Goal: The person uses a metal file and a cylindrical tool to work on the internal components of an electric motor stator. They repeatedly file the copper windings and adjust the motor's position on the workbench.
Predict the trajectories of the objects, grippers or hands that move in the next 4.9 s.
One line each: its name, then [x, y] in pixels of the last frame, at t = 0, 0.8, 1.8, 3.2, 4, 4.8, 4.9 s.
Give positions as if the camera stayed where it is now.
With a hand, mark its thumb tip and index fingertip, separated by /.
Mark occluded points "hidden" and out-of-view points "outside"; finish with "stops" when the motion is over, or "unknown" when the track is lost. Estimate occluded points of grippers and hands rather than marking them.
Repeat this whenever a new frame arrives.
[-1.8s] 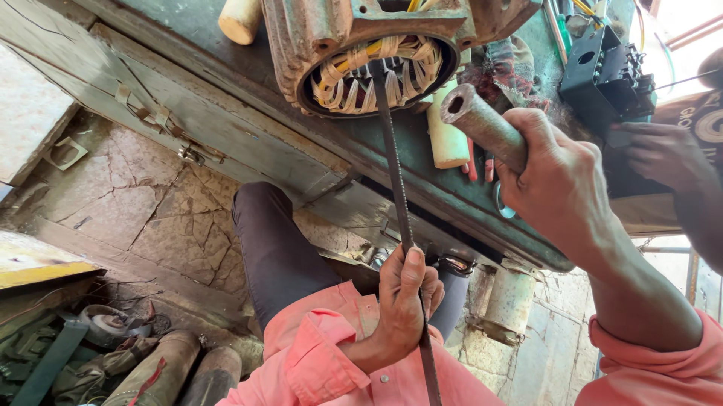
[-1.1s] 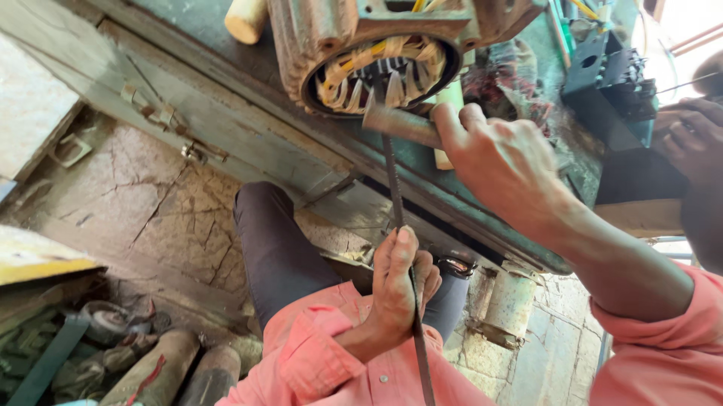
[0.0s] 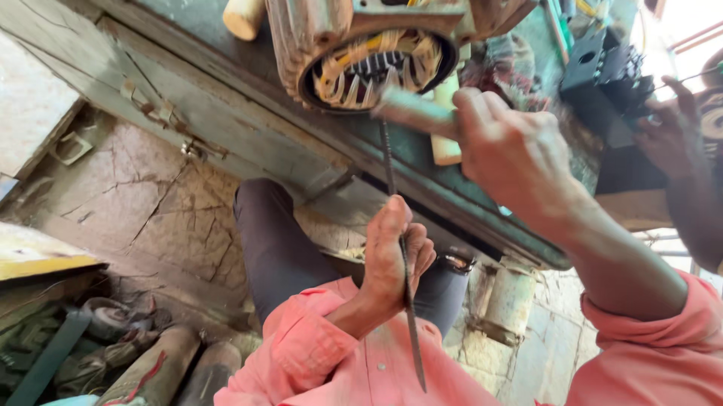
hacksaw blade: [398, 220] [401, 230] [417, 226] [417, 223] [413, 219] [419, 232] [429, 232]
rusty metal pipe: [450, 123] [434, 147] [535, 155] [463, 108] [467, 111] [464, 130] [496, 117]
left hand: [392, 199]/[400, 231] [398, 236]/[410, 263] [423, 237]/[431, 261] [406, 188]/[418, 224] [410, 225]/[422, 257] [421, 244]/[430, 267] [434, 245]/[441, 268]
right hand: [463, 137]/[464, 119] [457, 152]/[452, 128] [519, 160]/[529, 134] [470, 112]/[474, 96] [464, 116]/[471, 104] [479, 143]/[481, 115] [494, 138]/[499, 108]

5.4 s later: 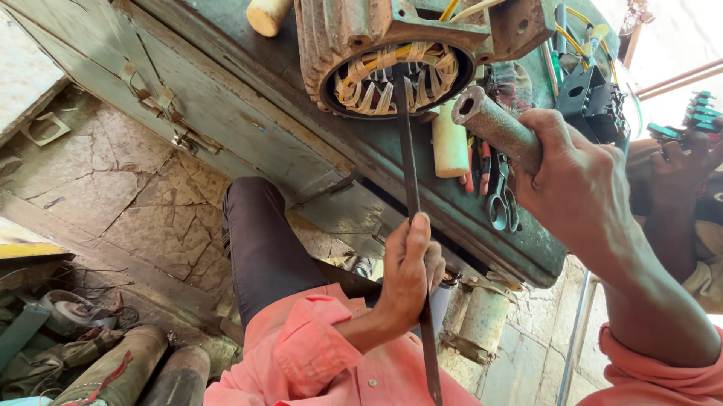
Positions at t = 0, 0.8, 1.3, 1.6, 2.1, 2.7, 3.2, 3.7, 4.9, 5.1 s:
hacksaw blade: [416, 223] [414, 226] [411, 229] [429, 238] [423, 234] [425, 229] [420, 228] [422, 232] [421, 238] [410, 237]
rusty metal pipe: [522, 144] [462, 149] [458, 152] [504, 146] [520, 161] [534, 135] [482, 119] [452, 120] [449, 134] [486, 121]
left hand: [418, 217]/[422, 246] [410, 210]/[418, 237] [412, 235]/[417, 265] [433, 250]/[437, 274] [427, 244]/[434, 271] [418, 219]/[429, 256] [409, 217]/[430, 254] [410, 232]/[430, 267] [414, 242]/[429, 276] [400, 244]/[420, 278]
right hand: [517, 156]/[525, 124] [472, 157]/[481, 141] [465, 165]/[473, 139] [499, 156]/[505, 131] [509, 170]/[519, 138] [519, 147]/[540, 117] [489, 128]/[492, 107] [468, 122]/[465, 97] [477, 129]/[478, 116] [498, 134]/[498, 108]

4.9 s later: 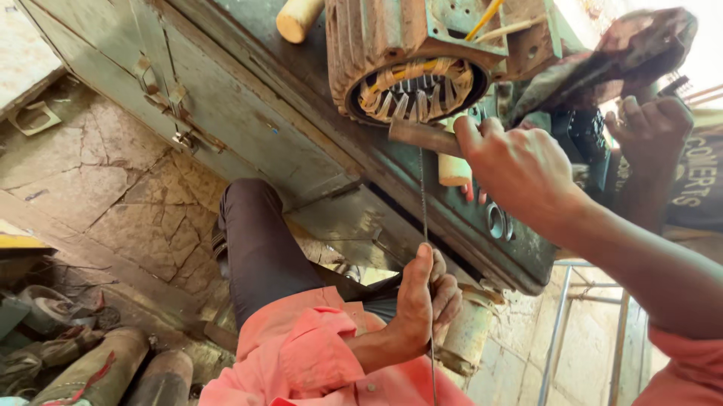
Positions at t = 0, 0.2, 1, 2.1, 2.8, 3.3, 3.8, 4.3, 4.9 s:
hacksaw blade: [426, 241] [417, 239] [421, 237] [427, 237] [417, 221] [423, 224] [420, 228] stops
rusty metal pipe: [458, 144] [493, 134] [532, 153] [481, 140] [489, 132] [513, 129] [482, 134] [513, 131] [476, 132]
left hand: [420, 245]/[432, 278] [409, 245]/[425, 279] [413, 242]/[427, 278] [414, 208]/[433, 245] [406, 193]/[424, 231] [412, 200]/[429, 236] [410, 193]/[428, 234] [411, 206]/[429, 245] [411, 202]/[427, 243]
right hand: [483, 141]/[485, 129] [504, 146]/[506, 122] [533, 167]/[535, 132] [495, 139]/[485, 109] [504, 128]/[502, 107] [518, 137]/[519, 100] [503, 128]/[490, 107] [525, 144]/[525, 102] [493, 132]/[492, 114]

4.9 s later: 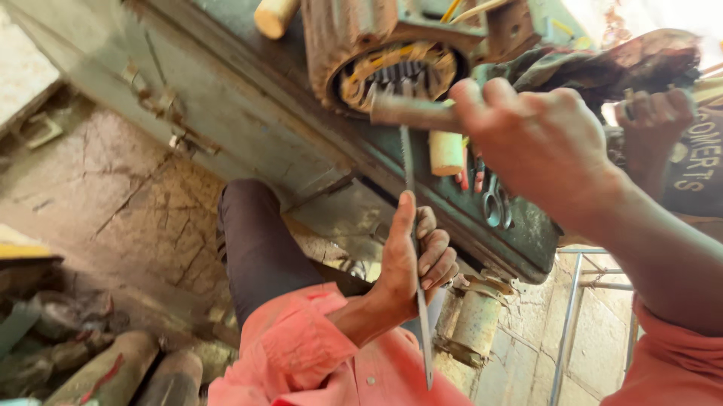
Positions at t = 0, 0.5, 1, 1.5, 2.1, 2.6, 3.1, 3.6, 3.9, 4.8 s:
hacksaw blade: [413, 223] [413, 232] [413, 227] [414, 225] [418, 223] [419, 216] [421, 223] [427, 233] [427, 230] [424, 221]
rusty metal pipe: [463, 118] [452, 149] [517, 119] [512, 122] [511, 115] [511, 116] [464, 116] [456, 133] [465, 119] [543, 110]
left hand: [400, 193]/[419, 235] [403, 216]/[421, 258] [397, 206]/[423, 246] [395, 204]/[424, 244] [398, 198]/[427, 239] [399, 188]/[428, 231] [402, 194]/[430, 238] [415, 220]/[438, 261] [418, 224]/[441, 265] [410, 211]/[436, 251]
right hand: [480, 118]/[478, 99] [468, 156]/[476, 134] [519, 132]/[519, 92] [517, 135]/[515, 92] [520, 127]/[516, 83] [520, 128]/[522, 91] [476, 107]/[468, 80] [474, 130]/[469, 107] [476, 112]/[481, 102] [508, 127]/[531, 78]

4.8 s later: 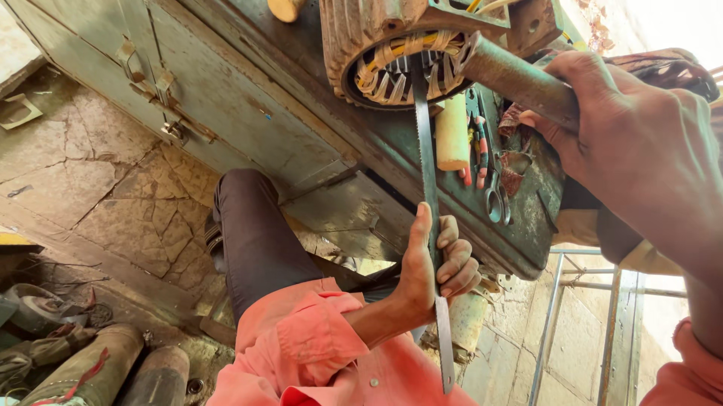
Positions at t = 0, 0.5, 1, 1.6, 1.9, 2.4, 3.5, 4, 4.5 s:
hacksaw blade: [432, 214] [432, 195] [427, 188] [421, 191] [425, 193] [429, 187] [425, 201] [413, 204] [406, 215]
rusty metal pipe: [563, 104] [481, 111] [486, 110] [511, 85] [543, 97] [494, 89] [533, 125] [524, 196] [451, 222]
left hand: [418, 204]/[443, 245] [417, 179]/[442, 219] [413, 161]/[435, 204] [402, 165]/[428, 209] [408, 168]/[432, 211] [412, 160]/[436, 201] [410, 186]/[436, 227] [423, 213]/[423, 228] [417, 241]/[420, 252]
right hand: [526, 120]/[553, 72] [505, 104]/[489, 69] [498, 92]/[491, 80] [536, 80]/[535, 67] [550, 101]/[552, 61] [506, 74]/[496, 47] [541, 139]/[545, 110] [492, 198]/[503, 190] [432, 219]/[428, 212]

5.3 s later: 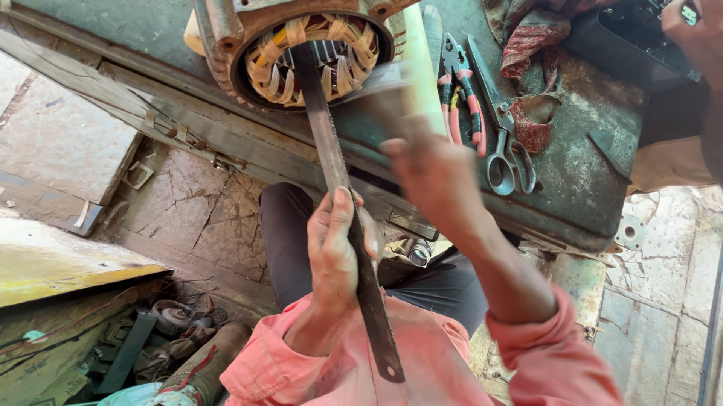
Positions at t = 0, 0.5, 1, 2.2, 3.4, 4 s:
hacksaw blade: [342, 197] [338, 209] [342, 216] [344, 209] [390, 208] [453, 227]
rusty metal pipe: [407, 141] [380, 141] [368, 148] [363, 148] [406, 176] [459, 192]
left hand: [335, 192]/[358, 203] [333, 215]/[356, 226] [336, 222]/[360, 234] [328, 186]/[353, 197] [417, 265]/[420, 254] [466, 9]/outside
right hand: [392, 144]/[402, 131] [374, 163]/[383, 142] [374, 164]/[384, 136] [366, 163]/[377, 143] [380, 207]/[380, 180] [446, 233]/[421, 199]

